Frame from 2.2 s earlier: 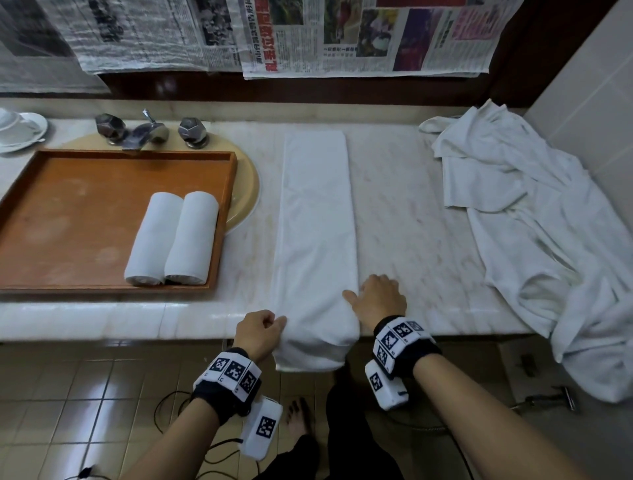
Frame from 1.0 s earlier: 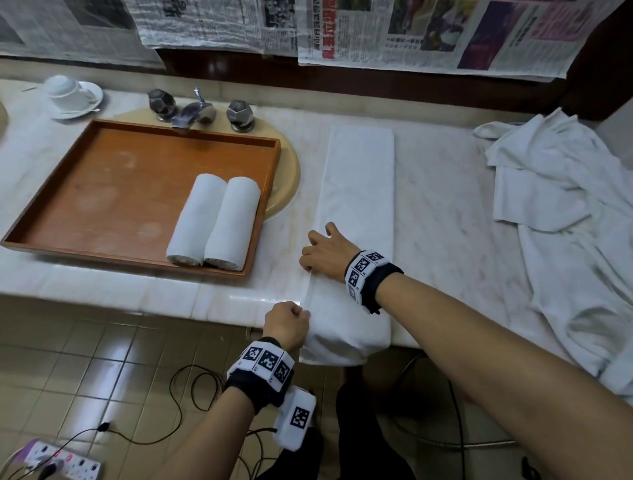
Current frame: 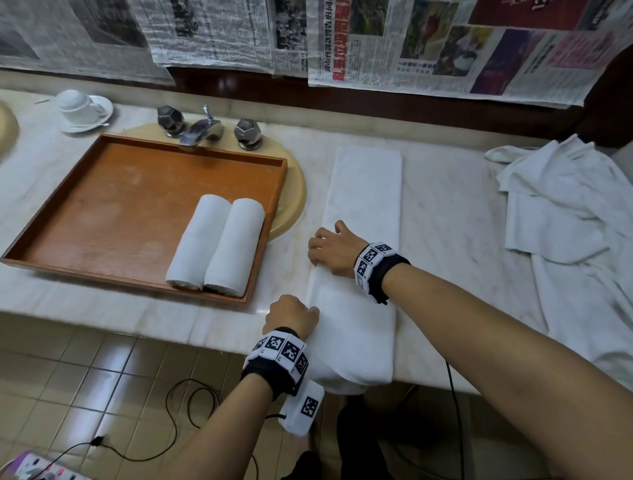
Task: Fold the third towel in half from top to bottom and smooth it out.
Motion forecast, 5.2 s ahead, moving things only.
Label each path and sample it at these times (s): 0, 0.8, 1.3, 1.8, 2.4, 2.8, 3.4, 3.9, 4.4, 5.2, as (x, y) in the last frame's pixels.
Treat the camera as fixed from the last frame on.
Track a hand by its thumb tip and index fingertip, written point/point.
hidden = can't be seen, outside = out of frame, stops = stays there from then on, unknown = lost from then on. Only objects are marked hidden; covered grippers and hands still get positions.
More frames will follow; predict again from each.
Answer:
white hand towel: (360, 259) (358, 254) (363, 249) (360, 235) (371, 227) (373, 228) (370, 256) stops
left hand: (312, 308)/(308, 317) (350, 240)/(329, 225) (370, 203)/(355, 189) (355, 174)/(337, 165) (368, 177)/(364, 160) (382, 212)/(381, 190) (326, 262)/(313, 240) (348, 294)/(339, 265) (322, 304)/(322, 291) (325, 307)/(323, 318)
right hand: (327, 256)/(317, 259) (375, 243)/(384, 220) (385, 221)/(383, 201) (388, 218)/(390, 197) (390, 179)/(401, 165) (389, 217)/(395, 196) (416, 276)/(438, 258) (384, 304)/(396, 275) (338, 279)/(330, 282) (343, 263)/(330, 268)

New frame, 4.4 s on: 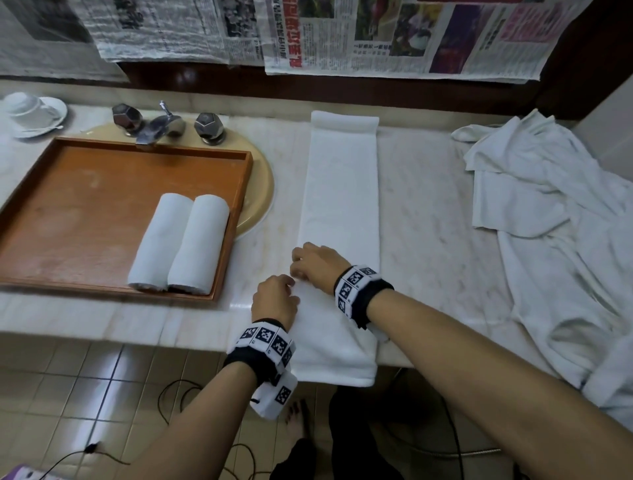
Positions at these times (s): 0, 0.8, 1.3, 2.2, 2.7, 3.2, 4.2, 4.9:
white hand towel: (340, 242) (340, 241) (338, 242) (337, 240) (337, 224) (337, 223) (338, 235) (336, 236)
left hand: (293, 296)/(292, 283) (296, 299)/(293, 310) (293, 303)/(290, 311) (312, 232)/(300, 211) (323, 211)/(324, 188) (324, 273)/(323, 244) (315, 356)/(324, 344) (314, 330)/(313, 320)
right hand: (306, 270)/(299, 273) (310, 254)/(299, 260) (301, 258)/(290, 255) (344, 267)/(361, 238) (346, 226)/(360, 201) (354, 280)/(361, 248) (376, 297)/(364, 266) (352, 310)/(351, 276)

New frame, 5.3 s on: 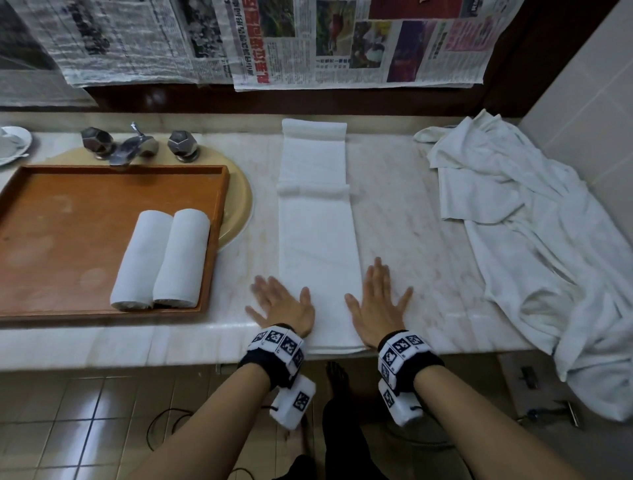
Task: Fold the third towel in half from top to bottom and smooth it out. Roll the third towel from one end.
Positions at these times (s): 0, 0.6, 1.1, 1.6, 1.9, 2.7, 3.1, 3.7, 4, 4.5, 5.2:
left hand: (305, 290)/(274, 276) (295, 244)/(269, 238) (294, 232)/(277, 213) (313, 300)/(307, 272) (291, 314)/(289, 285) (295, 347)/(295, 340) (285, 336)/(285, 329) (287, 329)/(294, 329) (293, 339)/(293, 332) (289, 324)/(291, 316) (286, 320)/(293, 320)
right hand: (347, 296)/(369, 269) (336, 262)/(344, 235) (330, 260)/(345, 233) (326, 302)/(337, 271) (341, 315)/(348, 284) (345, 346)/(342, 340) (356, 332)/(353, 332) (355, 344)/(349, 343) (345, 343)/(348, 339) (357, 325)/(351, 320) (346, 322)/(343, 322)

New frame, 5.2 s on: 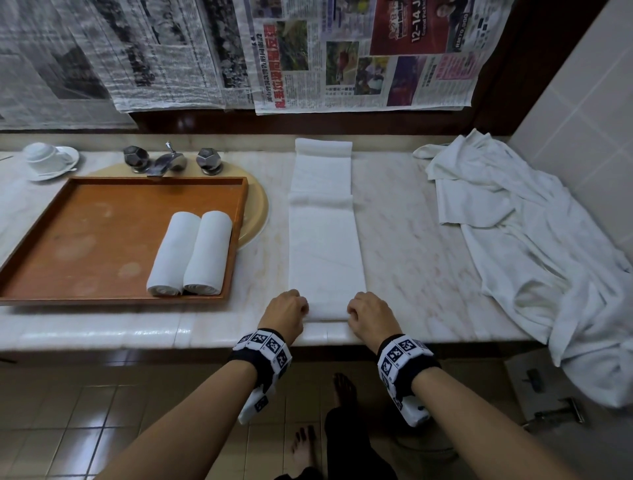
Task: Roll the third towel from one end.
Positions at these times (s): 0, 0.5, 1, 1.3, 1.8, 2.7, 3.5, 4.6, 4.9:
left hand: (299, 309)/(305, 311) (306, 310)/(305, 306) (304, 299)/(306, 296) (313, 310)/(312, 302) (306, 301)/(311, 294) (313, 317)/(312, 308) (313, 293)/(318, 295) (311, 297)/(322, 287) (308, 332)/(321, 307)
right hand: (354, 311)/(351, 313) (356, 309)/(350, 304) (360, 301)/(355, 303) (346, 318)/(349, 311) (353, 300)/(345, 296) (349, 327)/(344, 314) (343, 307)/(339, 302) (339, 333)/(330, 297) (343, 305)/(325, 288)

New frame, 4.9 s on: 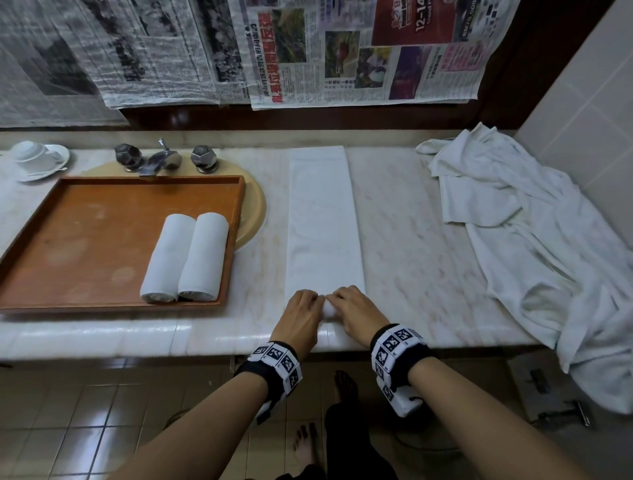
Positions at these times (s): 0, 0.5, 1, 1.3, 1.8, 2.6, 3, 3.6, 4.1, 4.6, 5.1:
white hand towel: (323, 235) (323, 235) (323, 234) (323, 236) (320, 238) (321, 247) (321, 245) (325, 251) (324, 249) (324, 254) (326, 256)
left hand: (308, 338)/(322, 312) (308, 313)/(322, 298) (312, 298)/(324, 288) (306, 321)/(321, 295) (306, 311)/(319, 297) (314, 328)/(326, 301) (312, 319)/(325, 294) (314, 312)/(324, 296) (310, 303)/(324, 286) stops
right hand: (344, 310)/(326, 291) (343, 311)/(330, 301) (344, 327)/(334, 296) (346, 303)/(329, 286) (346, 307)/(331, 290) (346, 303)/(331, 289) (344, 302)/(333, 294) (345, 293)/(334, 285) (346, 302)/(337, 292) stops

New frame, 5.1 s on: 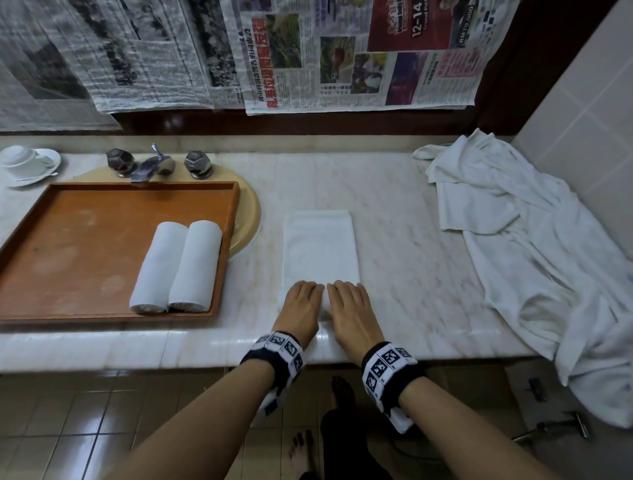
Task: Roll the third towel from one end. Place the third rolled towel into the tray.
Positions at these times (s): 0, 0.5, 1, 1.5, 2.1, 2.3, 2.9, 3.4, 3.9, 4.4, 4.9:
white hand towel: (320, 265) (319, 273) (318, 277) (316, 278) (317, 284) (316, 281) (318, 267) (318, 262) (197, 199) (125, 263) (133, 267)
left hand: (308, 315)/(318, 299) (310, 326)/(320, 301) (311, 317)/(319, 294) (315, 291)/(318, 288) (312, 290)/(317, 281) (309, 289)/(316, 275) (316, 293)/(306, 257) (323, 280)/(314, 245) (209, 222)/(181, 207) (136, 249)/(122, 263) (137, 246)/(131, 274)
right hand: (339, 313)/(333, 298) (338, 304)/(330, 288) (337, 302)/(325, 287) (343, 316)/(330, 290) (338, 328)/(326, 292) (335, 319)/(327, 283) (324, 294)/(324, 251) (318, 282)/(323, 250) (223, 224)/(240, 191) (181, 259)/(220, 248) (184, 259)/(218, 250)

